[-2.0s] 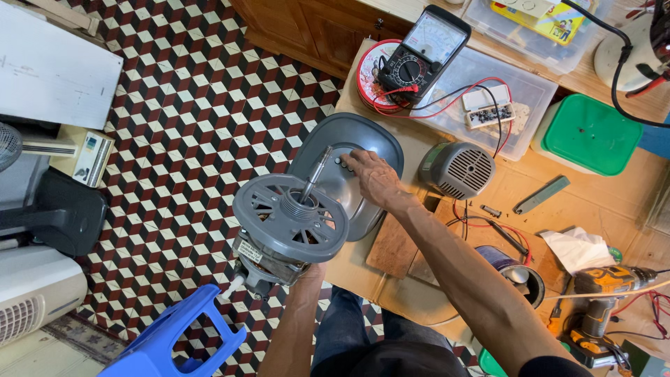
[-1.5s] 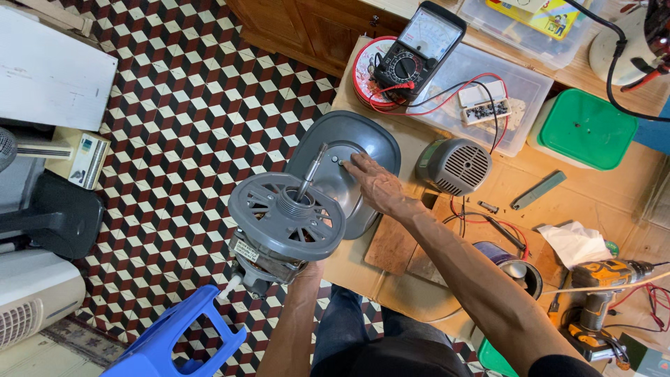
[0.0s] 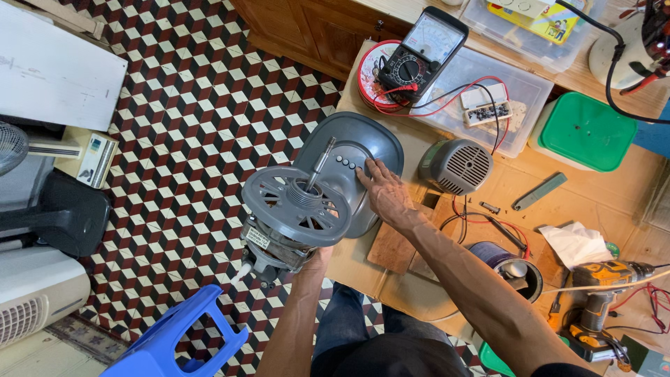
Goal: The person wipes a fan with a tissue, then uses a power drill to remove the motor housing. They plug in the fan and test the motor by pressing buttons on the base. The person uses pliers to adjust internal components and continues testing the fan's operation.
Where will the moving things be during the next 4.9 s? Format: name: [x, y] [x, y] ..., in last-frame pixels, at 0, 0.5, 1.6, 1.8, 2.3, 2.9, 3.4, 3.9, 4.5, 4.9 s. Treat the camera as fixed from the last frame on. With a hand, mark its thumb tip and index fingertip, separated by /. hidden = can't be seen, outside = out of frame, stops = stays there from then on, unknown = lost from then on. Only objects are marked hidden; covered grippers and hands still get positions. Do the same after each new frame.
grey table fan with exposed motor: [313, 197] [317, 197] [315, 196] [315, 194] [314, 196] [315, 196] [313, 195] [315, 195] [312, 196] [334, 211]
left hand: [308, 217]/[309, 212] [302, 215]/[305, 209] [303, 217]/[310, 208] [303, 217]/[310, 207] [304, 214]/[312, 204] [312, 209]/[318, 198] [300, 213]/[309, 204] [302, 214]/[310, 206] [303, 211]/[317, 198] [297, 243]/[295, 231]
right hand: [377, 190]/[358, 169] [374, 193]/[358, 166] [371, 193]/[351, 165] [370, 192]/[351, 164] [367, 195]/[350, 167] [351, 150]/[324, 135] [371, 190]/[359, 164] [365, 191]/[353, 162] [367, 214]/[366, 179] [345, 257]/[353, 239]

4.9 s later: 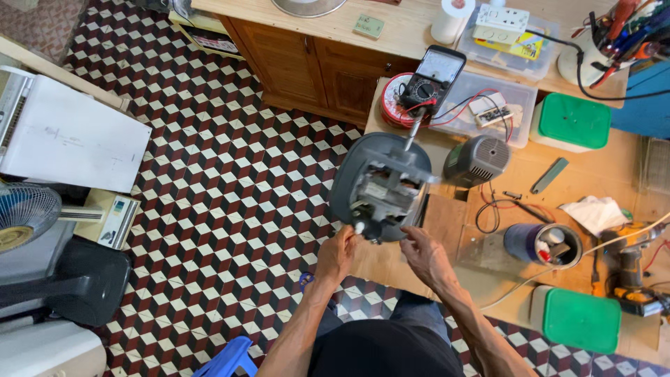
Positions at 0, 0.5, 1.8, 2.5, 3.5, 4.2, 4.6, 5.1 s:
left hand: [355, 240]/[351, 231] [347, 188]/[350, 181] [374, 173]/[395, 180] [381, 145]/[404, 163] [375, 136]/[392, 159] [379, 137]/[393, 158] stops
right hand: [404, 241]/[406, 228] [340, 260]/[354, 228] [290, 181]/[314, 201] [335, 134]/[347, 161] [338, 115]/[344, 140] stops

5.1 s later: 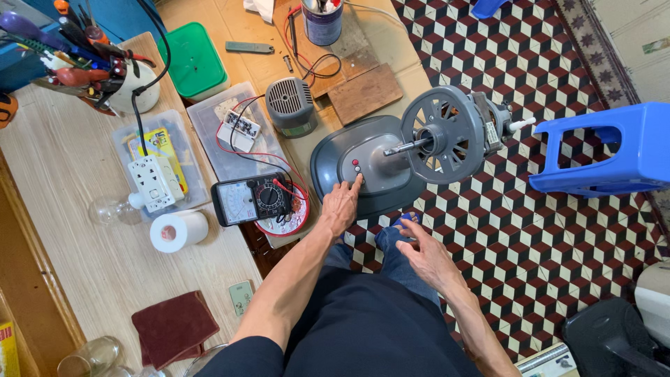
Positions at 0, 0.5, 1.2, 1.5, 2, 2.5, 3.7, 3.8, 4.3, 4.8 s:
left hand: [348, 201]/[359, 174] [348, 198]/[359, 177] [345, 189]/[353, 172] [340, 202]/[351, 174] [343, 194]/[355, 172] [341, 199]/[354, 174] [338, 194]/[353, 167] [338, 194]/[352, 167] [338, 197]/[351, 169] [346, 212]/[361, 190]
right hand: [399, 243]/[404, 220] [403, 243]/[408, 221] [404, 247]/[410, 225] [405, 247]/[410, 225] [405, 249]/[408, 228] [406, 249]/[410, 228] [412, 253]/[417, 231] [411, 253]/[417, 230] [414, 248]/[419, 226] [407, 251]/[412, 229]

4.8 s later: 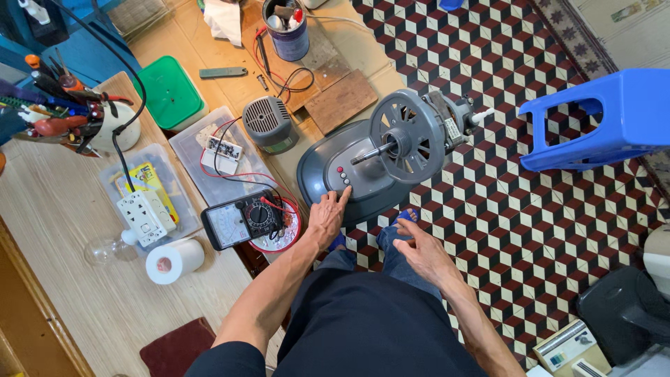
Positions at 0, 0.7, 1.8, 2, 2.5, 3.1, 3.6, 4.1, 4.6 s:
left hand: [337, 209]/[348, 185] [333, 215]/[344, 189] [337, 182]/[346, 151] [346, 176]/[347, 155] [432, 185]/[429, 186] [491, 87]/[487, 92] [458, 82]/[449, 78] [404, 82]/[397, 80] [321, 1]/outside
right hand: [397, 242]/[400, 219] [397, 247]/[400, 224] [408, 238]/[413, 216] [410, 235]/[415, 213] [458, 176]/[453, 156] [539, 68]/[520, 54] [480, 53]/[456, 45] [381, 36]/[387, 38] outside

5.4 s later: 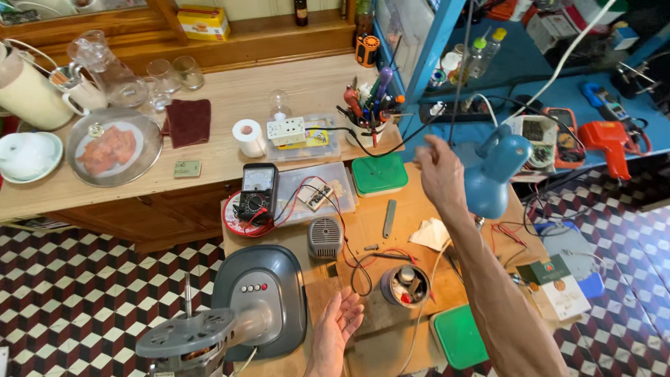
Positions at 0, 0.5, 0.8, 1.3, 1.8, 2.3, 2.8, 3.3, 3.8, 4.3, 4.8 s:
red-handled needle-nose pliers: hidden hidden hidden hidden hidden hidden hidden [345, 117] [332, 79] [377, 163] [306, 268]
left hand: [334, 297]/[348, 291] [323, 298]/[331, 293] [328, 304]/[335, 303] [331, 299]/[338, 300] [330, 296]/[338, 301] [332, 298]/[338, 303] [332, 253]/[335, 252] [338, 121]/[334, 115] [343, 82]/[338, 80] [379, 166]/[367, 159] outside
right hand: [420, 149]/[424, 139] [369, 83]/[368, 81] [339, 98]/[339, 95] [370, 118]/[371, 115] [349, 128]/[355, 124] [379, 109]/[379, 106] [382, 125]/[385, 116] [356, 133]/[357, 128] [362, 159]/[360, 156] [362, 193]/[362, 177] [322, 298]/[316, 292]

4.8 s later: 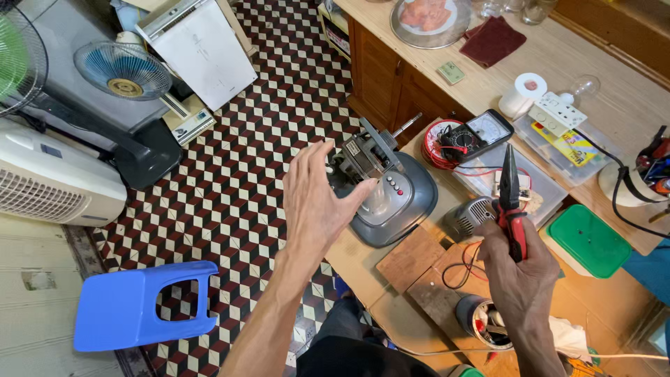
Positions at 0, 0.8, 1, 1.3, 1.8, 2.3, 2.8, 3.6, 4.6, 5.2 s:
red-handled needle-nose pliers: [510, 204] [426, 140] [418, 140] [422, 143] [448, 115] [443, 114] [443, 107] [437, 182] [406, 201] [402, 201]
left hand: [371, 186]/[331, 142] [370, 177]/[344, 144] [371, 179]/[347, 142] [369, 179]/[350, 140] [373, 181]/[347, 140] [373, 184]/[347, 142] [373, 183]/[346, 138] [304, 137]/[287, 123] [362, 200]/[371, 193] [344, 198]/[366, 193]
right hand: [492, 232]/[486, 226] [423, 153]/[437, 153] [419, 153]/[431, 147] [426, 162]/[434, 154] [416, 122]/[416, 120] [411, 113]/[420, 111] [408, 117]/[422, 108] [424, 180]/[423, 183] [409, 211]/[406, 196] [411, 206]/[402, 197]

